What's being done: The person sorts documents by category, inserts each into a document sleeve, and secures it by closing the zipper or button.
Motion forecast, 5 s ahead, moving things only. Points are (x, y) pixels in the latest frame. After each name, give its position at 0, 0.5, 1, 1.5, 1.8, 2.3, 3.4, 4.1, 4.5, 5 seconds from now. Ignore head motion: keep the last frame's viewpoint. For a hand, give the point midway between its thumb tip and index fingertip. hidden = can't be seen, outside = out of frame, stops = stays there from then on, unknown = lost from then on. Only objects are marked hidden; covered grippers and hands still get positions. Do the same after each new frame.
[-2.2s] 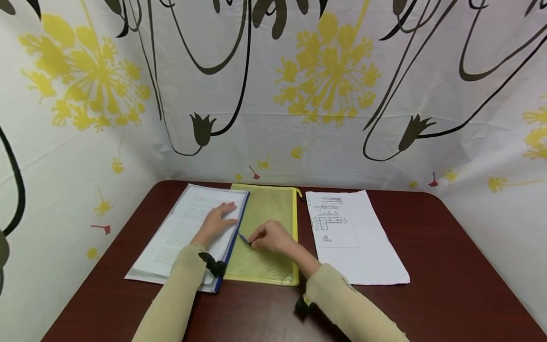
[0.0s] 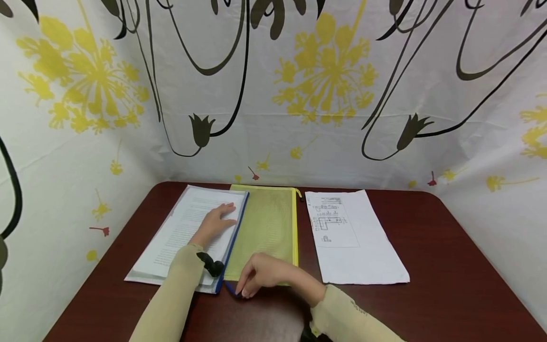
clear document sleeve with blue zipper: (187, 237) (188, 236) (188, 236) (188, 237) (188, 236) (189, 236) (184, 235) (169, 235) (166, 235) (163, 235)
right hand: (245, 295) (241, 310) (243, 310) (247, 305) (249, 302) (252, 299) (282, 275) (328, 251) (355, 244) (374, 239)

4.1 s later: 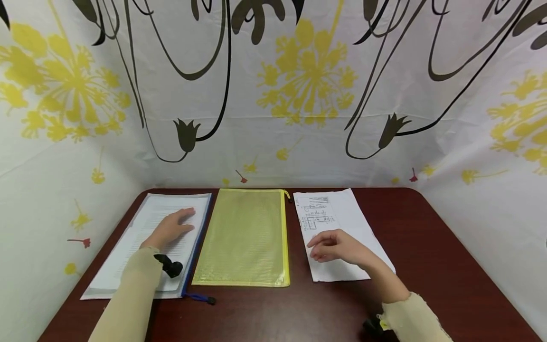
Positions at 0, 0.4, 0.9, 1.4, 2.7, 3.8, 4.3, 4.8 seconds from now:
left hand: (199, 219) (199, 216) (218, 199) (241, 200) (286, 226) (286, 238) (283, 233) (282, 232)
right hand: (316, 250) (342, 241) (360, 235) (369, 232) (379, 233) (381, 240) (382, 231) (384, 229)

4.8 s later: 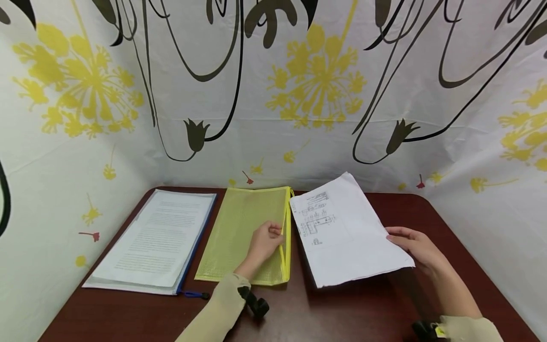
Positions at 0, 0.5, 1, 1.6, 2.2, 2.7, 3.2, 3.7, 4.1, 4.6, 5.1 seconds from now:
white paper with hand-drawn diagrams: (345, 231) (339, 227) (332, 226) (331, 225) (331, 224) (328, 227) (320, 226) (315, 229) (309, 231) (304, 233) (302, 235)
right hand: (390, 234) (380, 231) (373, 231) (373, 231) (372, 230) (370, 231) (364, 232) (358, 234) (351, 236) (348, 233) (345, 232)

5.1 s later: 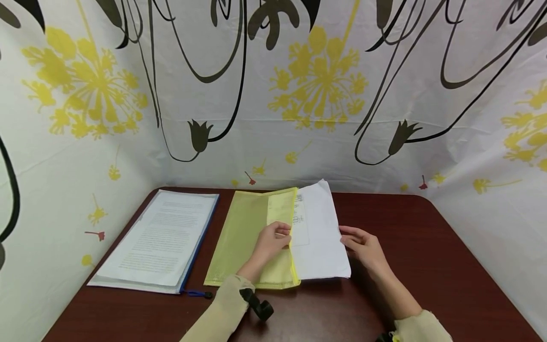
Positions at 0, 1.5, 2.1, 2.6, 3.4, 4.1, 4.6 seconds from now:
white paper with hand-drawn diagrams: (303, 234) (271, 238) (262, 240) stops
right hand: (346, 232) (311, 237) (305, 236) (304, 236) (315, 194) (311, 197) (315, 202)

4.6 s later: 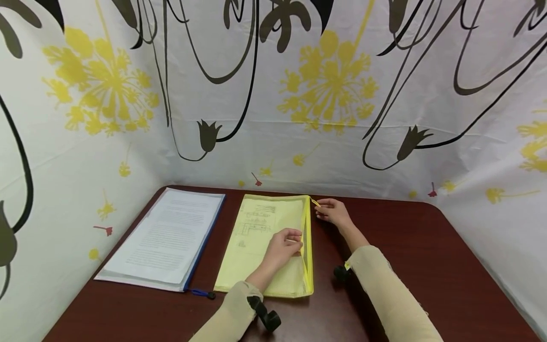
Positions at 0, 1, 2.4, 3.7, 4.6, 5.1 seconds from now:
left hand: (308, 239) (311, 245) (309, 208) stops
right hand: (321, 205) (326, 206) (324, 209) (325, 214) (323, 219) (326, 221)

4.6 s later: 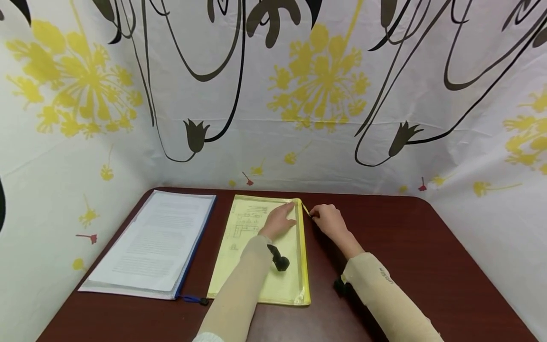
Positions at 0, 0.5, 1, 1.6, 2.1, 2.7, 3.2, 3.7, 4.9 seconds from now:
right hand: (316, 218) (319, 220) (322, 226) (323, 233) (324, 237) (328, 235) (330, 245) (332, 253) (338, 278)

